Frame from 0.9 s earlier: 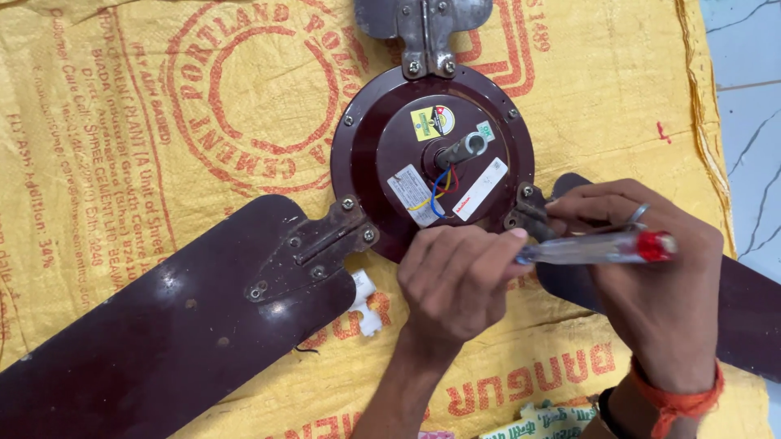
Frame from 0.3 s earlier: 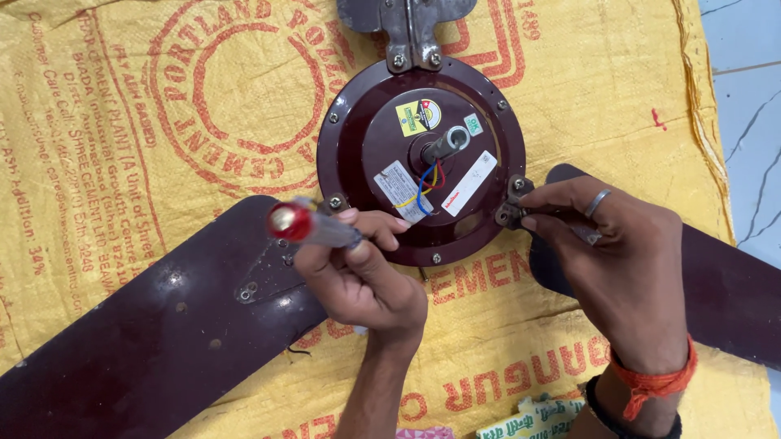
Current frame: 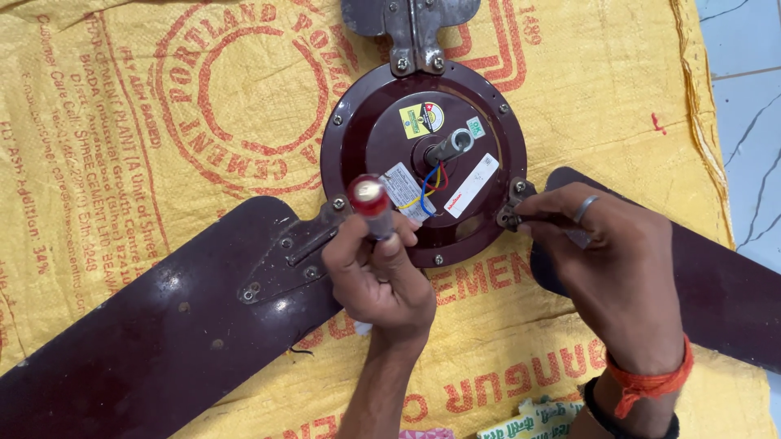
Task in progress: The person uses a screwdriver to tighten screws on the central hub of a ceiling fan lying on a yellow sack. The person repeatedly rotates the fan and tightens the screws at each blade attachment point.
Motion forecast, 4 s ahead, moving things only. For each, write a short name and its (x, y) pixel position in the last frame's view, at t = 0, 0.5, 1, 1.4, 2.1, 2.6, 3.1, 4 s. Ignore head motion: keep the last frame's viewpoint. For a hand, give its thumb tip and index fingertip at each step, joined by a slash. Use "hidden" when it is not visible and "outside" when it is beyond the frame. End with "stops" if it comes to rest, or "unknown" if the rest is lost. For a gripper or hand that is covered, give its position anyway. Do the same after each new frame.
clear screwdriver with red cap: (376, 212) (473, 214) (497, 201) (510, 212) (555, 185) (557, 206) (510, 241) (501, 238)
left hand: (393, 238)/(374, 218) (451, 234)/(432, 219) (469, 229)/(452, 211) (474, 225)/(458, 207) (507, 227)/(500, 206) (413, 250)/(418, 261) (411, 242)/(407, 273) (421, 222)/(414, 261)
right hand: (531, 224)/(526, 204) (529, 231)/(513, 212) (525, 223)/(518, 212) (513, 224)/(517, 208) (560, 184)/(589, 121) (586, 192)/(556, 157) (581, 226)/(499, 266) (557, 225)/(487, 261)

